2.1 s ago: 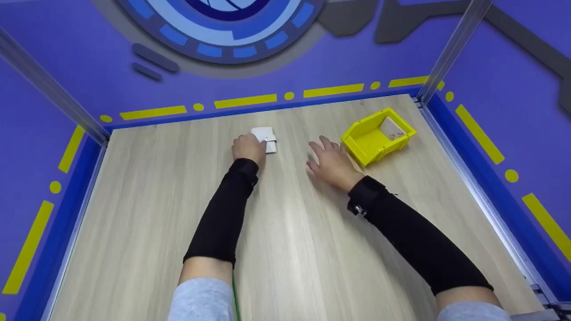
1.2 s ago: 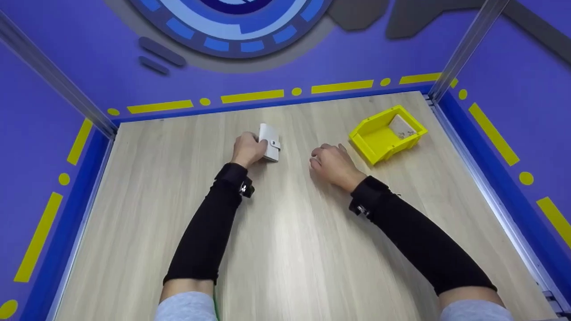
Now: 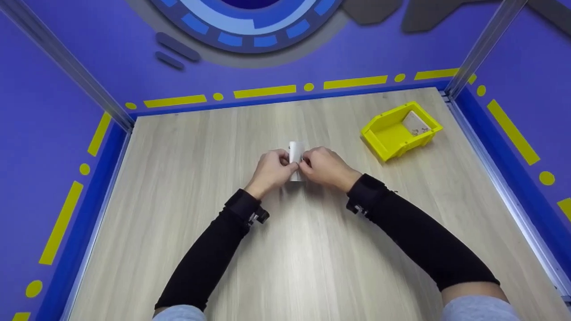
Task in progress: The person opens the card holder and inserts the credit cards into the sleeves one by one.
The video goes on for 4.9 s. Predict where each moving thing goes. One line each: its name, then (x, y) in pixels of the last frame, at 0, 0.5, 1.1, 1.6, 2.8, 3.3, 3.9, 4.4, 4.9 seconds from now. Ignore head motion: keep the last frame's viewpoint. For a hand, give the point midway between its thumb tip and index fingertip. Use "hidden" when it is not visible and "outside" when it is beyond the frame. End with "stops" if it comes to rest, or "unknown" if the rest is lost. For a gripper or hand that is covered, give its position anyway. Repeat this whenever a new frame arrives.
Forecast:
white card holder: (294, 160) (293, 160) (291, 165) (295, 167) (312, 170) (304, 175) (301, 175) (301, 179) (302, 180)
left hand: (297, 168) (291, 167) (289, 170) (291, 173) (287, 171) (283, 171) (290, 175) (278, 178) (278, 181)
right hand: (308, 168) (312, 166) (310, 161) (311, 164) (324, 163) (324, 162) (321, 163) (322, 168) (330, 172)

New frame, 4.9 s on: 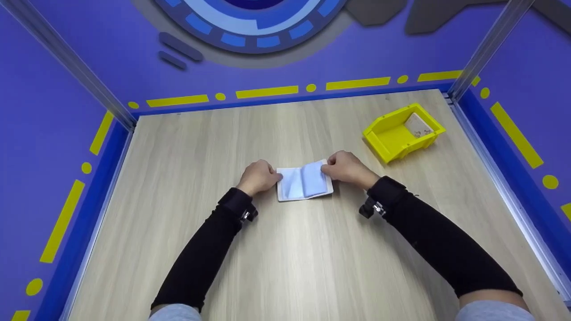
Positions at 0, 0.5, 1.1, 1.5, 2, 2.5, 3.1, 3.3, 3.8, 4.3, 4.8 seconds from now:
right hand: (332, 174) (332, 178) (326, 172) (323, 172) (323, 172) (320, 170) (320, 168) (317, 166) (300, 169) (292, 175) (294, 178)

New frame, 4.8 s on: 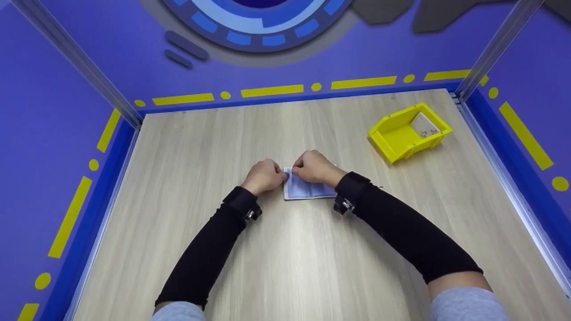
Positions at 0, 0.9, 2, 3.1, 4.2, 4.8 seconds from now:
pale pink patterned card: (425, 126) (425, 126) (419, 128) (422, 123) (403, 109) (338, 158)
right hand: (298, 177) (319, 166) (421, 121) (437, 126) (411, 110) (347, 155)

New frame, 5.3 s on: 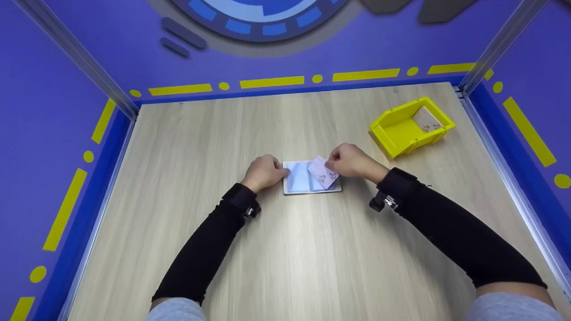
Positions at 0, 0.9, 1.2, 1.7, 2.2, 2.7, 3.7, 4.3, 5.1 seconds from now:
pale pink patterned card: (323, 172) (316, 173) (316, 174) (314, 173) (310, 174) (307, 174) (304, 175) (298, 177) (298, 177)
right hand: (333, 171) (331, 173) (330, 173) (328, 173) (326, 173) (322, 176) (319, 179) (313, 181) (329, 166)

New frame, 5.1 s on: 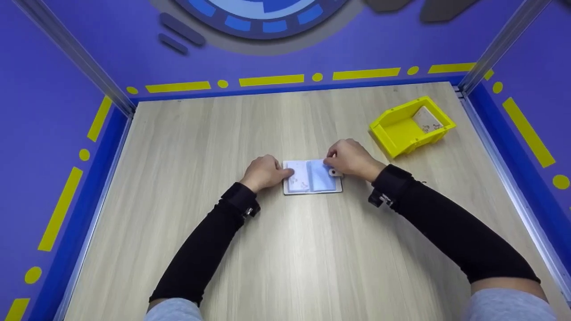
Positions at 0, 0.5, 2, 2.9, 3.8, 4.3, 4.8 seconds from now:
right hand: (329, 166) (330, 167) (314, 160) (303, 164) (328, 160) (377, 124) (429, 115)

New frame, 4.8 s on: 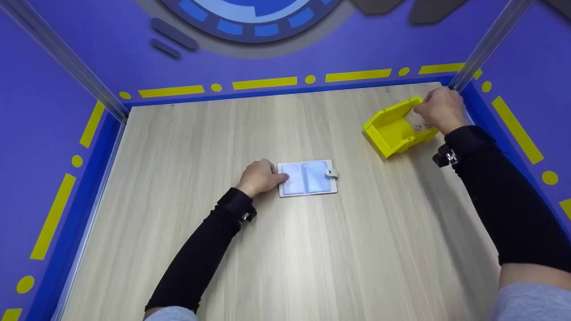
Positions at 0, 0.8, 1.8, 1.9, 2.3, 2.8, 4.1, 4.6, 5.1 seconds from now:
pale pink patterned card: (417, 120) (417, 119) (421, 115) (420, 112) (381, 116) (332, 152) (313, 172) (305, 174) (300, 175)
right hand: (420, 115) (437, 125) (438, 117) (435, 114) (399, 118) (347, 154) (331, 176) (324, 180) (319, 183)

